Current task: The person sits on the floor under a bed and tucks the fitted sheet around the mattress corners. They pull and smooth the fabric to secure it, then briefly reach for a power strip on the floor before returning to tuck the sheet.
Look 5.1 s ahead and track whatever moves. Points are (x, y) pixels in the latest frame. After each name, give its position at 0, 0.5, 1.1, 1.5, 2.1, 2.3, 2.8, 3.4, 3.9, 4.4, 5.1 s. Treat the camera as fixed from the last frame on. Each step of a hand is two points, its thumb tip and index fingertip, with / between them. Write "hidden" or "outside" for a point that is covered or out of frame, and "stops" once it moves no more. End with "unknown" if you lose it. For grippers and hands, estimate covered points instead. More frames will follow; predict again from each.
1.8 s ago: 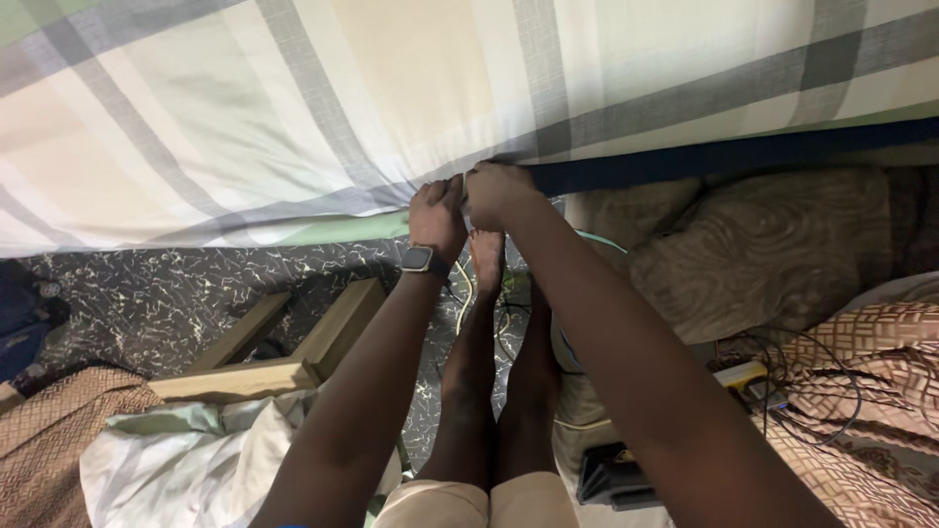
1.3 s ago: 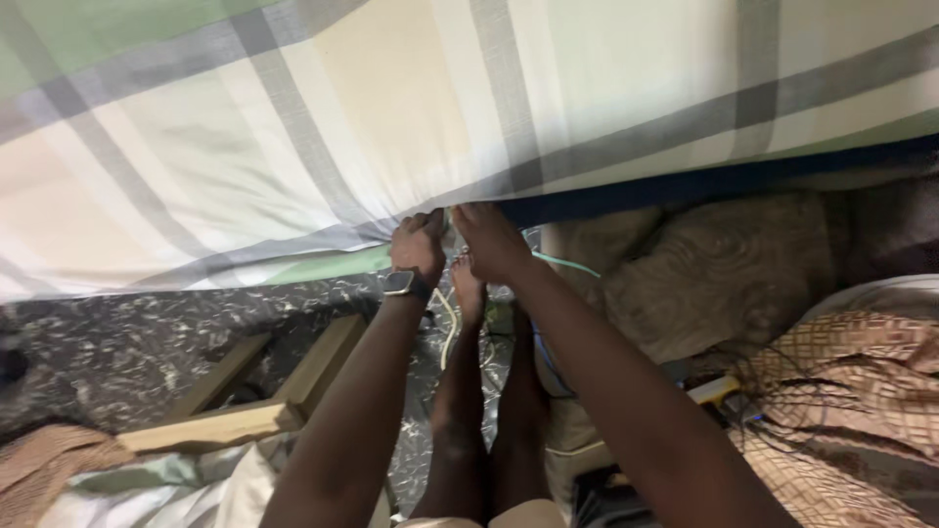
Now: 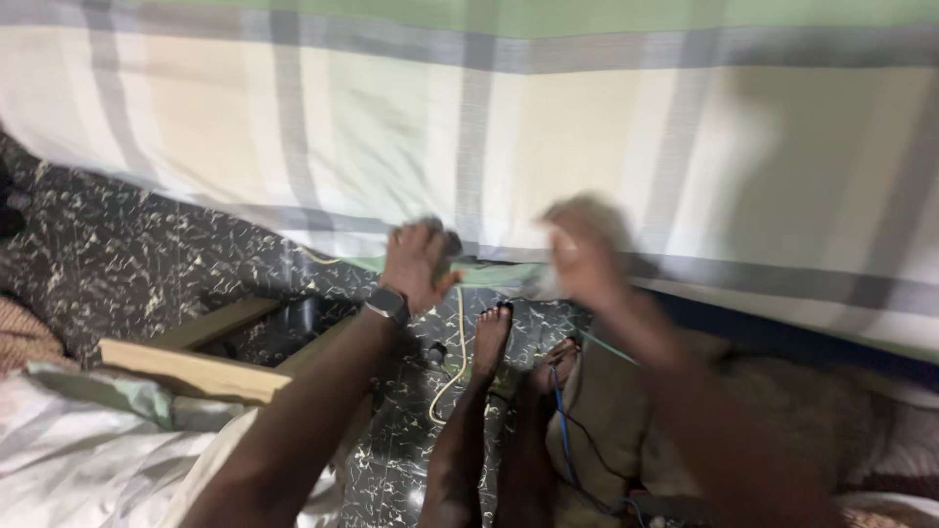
green, cream and grey plaid bed sheet: (506, 139) (456, 141) (470, 153) (478, 157) (474, 155) (465, 160) (495, 141) (506, 162) (504, 169) (497, 161) (511, 164)
left hand: (457, 269)/(449, 234) (342, 190)/(304, 167) (367, 247)/(372, 229) (363, 241)/(363, 238) (294, 220)/(305, 215) (286, 211)/(292, 208) (364, 271)/(390, 237) (414, 266)/(435, 251) (476, 289)/(479, 275) (475, 282)/(483, 264) (484, 277)/(504, 242)

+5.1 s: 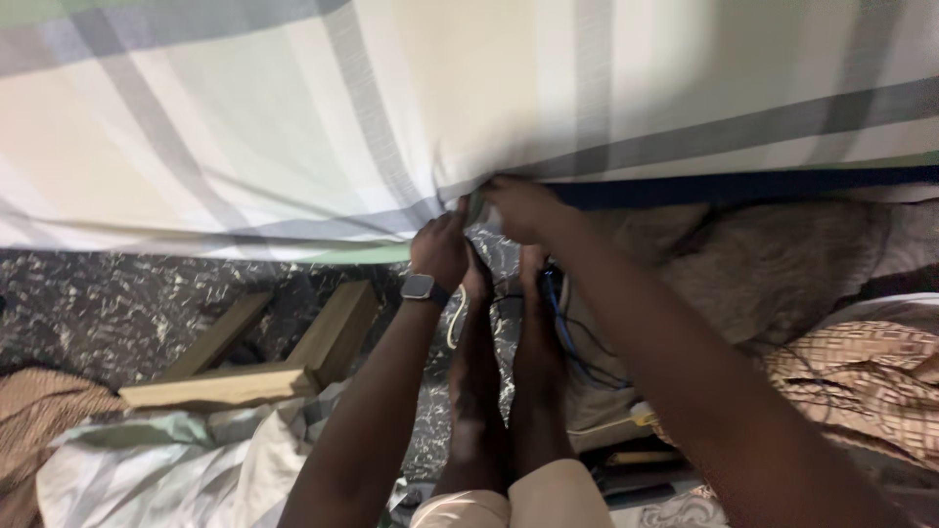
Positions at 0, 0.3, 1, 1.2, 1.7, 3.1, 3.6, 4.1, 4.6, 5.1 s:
green, cream and grey plaid bed sheet: (448, 106) (452, 97) (446, 85) (430, 98) (425, 102) (458, 110) (498, 102) (496, 103) (492, 101) (486, 107)
left hand: (457, 233)/(465, 191) (460, 233)/(464, 189) (453, 239)/(454, 208) (444, 245)/(448, 207) (409, 235)/(419, 219) (453, 230)/(462, 196) (447, 229)/(447, 197) (443, 229)/(441, 194) (441, 235)/(444, 197) (438, 221)/(441, 192)
right hand: (510, 217)/(478, 189) (511, 227)/(476, 186) (479, 244)/(469, 209) (486, 263)/(466, 233) (442, 231)/(441, 229) (512, 227)/(474, 189) (509, 230)/(474, 206) (491, 219)/(457, 185) (502, 226)/(464, 197) (487, 212)/(457, 184)

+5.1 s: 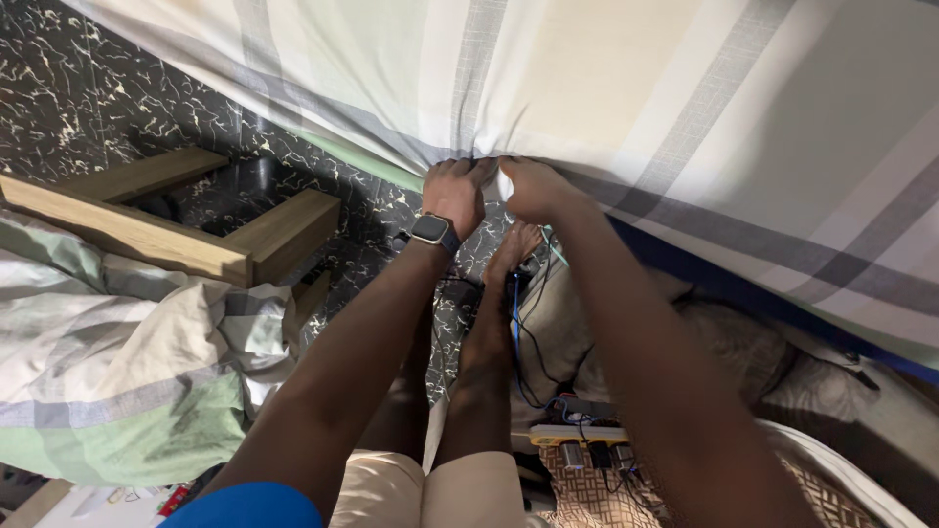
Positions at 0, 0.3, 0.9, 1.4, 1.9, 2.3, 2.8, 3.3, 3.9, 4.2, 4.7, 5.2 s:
green, cream and grey plaid bed sheet: (580, 103) (587, 103) (578, 98) (581, 93) (578, 94) (573, 88) (559, 99) (529, 90) (522, 83) (512, 75) (531, 76) (519, 71)
left hand: (472, 187)/(489, 160) (469, 187)/(490, 165) (465, 191)/(487, 163) (464, 194)/(481, 167) (462, 193)/(487, 164) (458, 199)/(471, 165) (460, 175)/(463, 162) (444, 185)/(454, 173) (433, 176)/(451, 156) (436, 189)/(448, 154) (438, 182)/(448, 168) (443, 173)/(456, 143)
right hand: (519, 203)/(502, 159) (509, 219)/(496, 169) (522, 218)/(499, 168) (511, 233)/(504, 176) (523, 229)/(500, 174) (502, 221)/(495, 166) (521, 232)/(497, 187) (505, 227)/(485, 172) (489, 231)/(474, 174) (488, 216)/(465, 169) (480, 199)/(469, 172) (473, 200)/(468, 160)

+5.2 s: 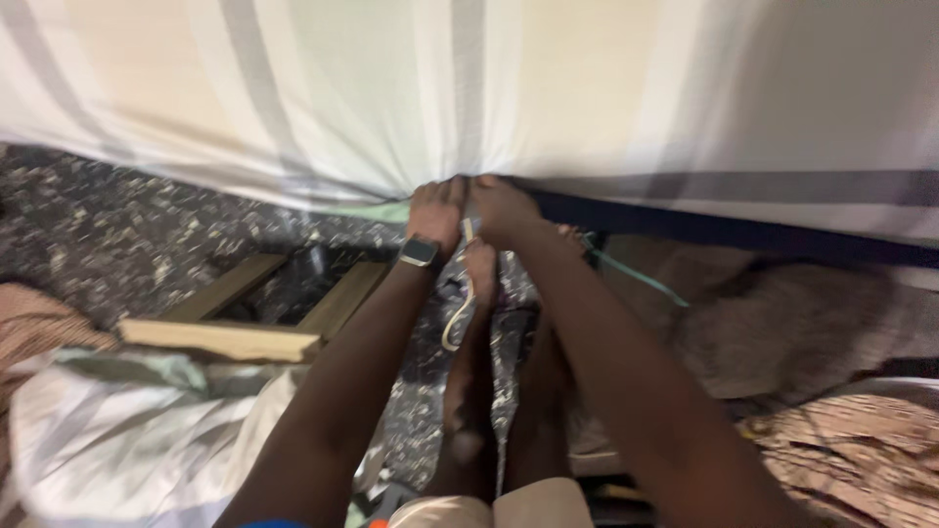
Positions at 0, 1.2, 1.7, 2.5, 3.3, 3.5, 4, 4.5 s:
green, cream and grey plaid bed sheet: (491, 97) (492, 96) (472, 93) (469, 93) stops
left hand: (453, 208)/(456, 178) (432, 213)/(438, 203) (420, 218)/(437, 192) (419, 212)/(428, 196) (417, 210)/(425, 190) (413, 204)/(418, 197) (415, 208)/(422, 196) (423, 210)/(424, 196)
right hand: (488, 224)/(472, 189) (472, 216)/(461, 203) (499, 235)/(464, 194) (463, 215)/(464, 208) (467, 232)/(452, 186) (460, 219)/(451, 190) (487, 235)/(463, 205) (474, 221)/(447, 183)

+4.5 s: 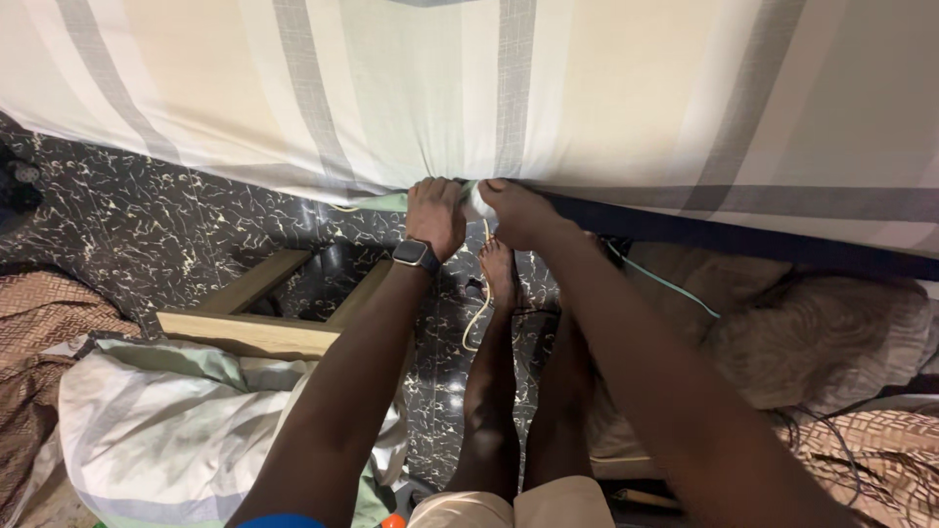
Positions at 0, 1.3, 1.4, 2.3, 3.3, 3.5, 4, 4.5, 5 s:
left hand: (456, 208)/(458, 194) (445, 212)/(452, 201) (445, 211)/(451, 203) (431, 210)/(443, 193) (433, 216)/(442, 198) (435, 221)/(441, 202) (412, 216)/(414, 199) (379, 186)/(378, 179) (386, 211)/(396, 191)
right hand: (506, 221)/(480, 182) (497, 225)/(470, 193) (492, 224)/(470, 196) (474, 230)/(463, 198) (477, 229)/(461, 197) (474, 234)/(463, 209) (466, 222)/(454, 207) (418, 201)/(414, 197) (422, 217)/(417, 211)

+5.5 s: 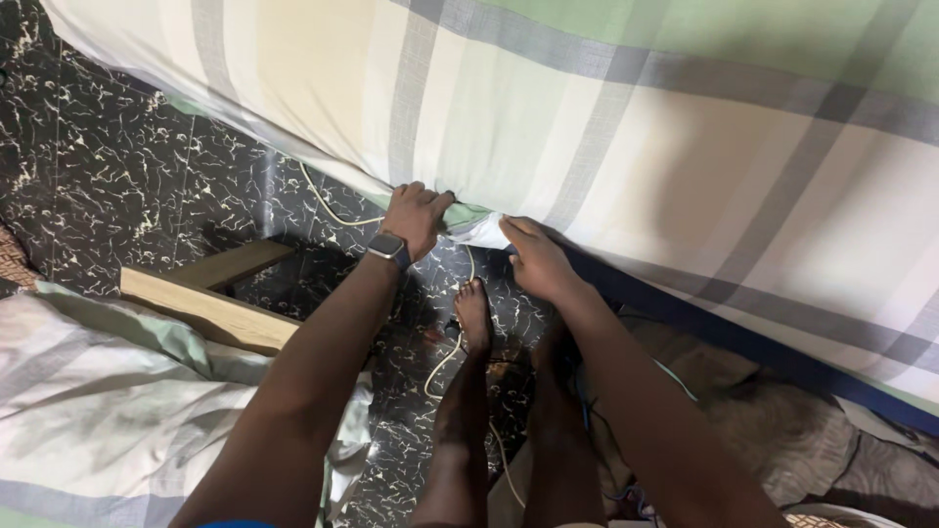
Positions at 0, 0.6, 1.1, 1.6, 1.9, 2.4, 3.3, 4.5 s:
green, cream and grey plaid bed sheet: (572, 132) (568, 133) (572, 136) (562, 141) (572, 142) (585, 148) (737, 168) (747, 140)
left hand: (441, 220)/(452, 197) (456, 226)/(466, 194) (453, 228)/(471, 194) (467, 230)/(473, 190) (467, 224)/(472, 194) (458, 222)/(457, 197) (602, 291)/(614, 255) (762, 361)/(774, 317)
right hand: (517, 254)/(504, 218) (517, 245)/(504, 201) (519, 255)/(498, 213) (485, 237)/(482, 199) (511, 253)/(501, 216) (440, 216)/(444, 199) (897, 352)/outside (819, 338)/(838, 320)

